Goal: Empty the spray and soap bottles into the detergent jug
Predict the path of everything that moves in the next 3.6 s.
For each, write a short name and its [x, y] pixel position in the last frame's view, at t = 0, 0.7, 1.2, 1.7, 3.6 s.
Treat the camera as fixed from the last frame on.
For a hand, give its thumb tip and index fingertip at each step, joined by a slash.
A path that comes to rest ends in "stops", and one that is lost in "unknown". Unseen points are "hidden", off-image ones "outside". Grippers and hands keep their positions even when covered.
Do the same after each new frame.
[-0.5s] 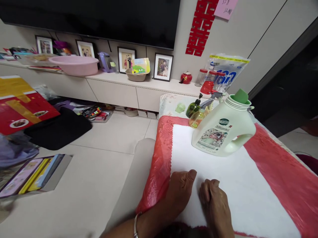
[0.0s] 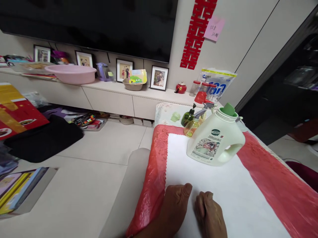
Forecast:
pale green detergent jug: [215, 139] [215, 139] [213, 142] [249, 160] [257, 167]
yellow translucent spray bottle: hidden hidden hidden [216, 136] [190, 167]
grey and green trigger spray head: hidden [236, 120] [236, 120] [236, 120] [195, 136]
left hand: [190, 182]/[180, 201] [180, 168]/[183, 158] [181, 169]/[182, 159] [182, 170]/[182, 160] [198, 147]/[192, 140]
right hand: [205, 189]/[202, 215] [249, 160]/[252, 150] [226, 135]/[225, 138] [272, 166]/[270, 160] [247, 204]/[248, 187]

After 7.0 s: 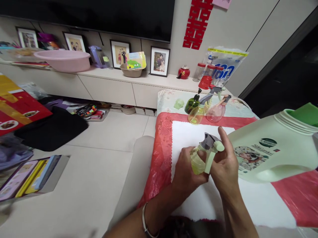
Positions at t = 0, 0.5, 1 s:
grey and green trigger spray head: [211, 145] [235, 137] hidden
right hand: [198, 151]/[219, 128] [214, 144]/[226, 124] unknown

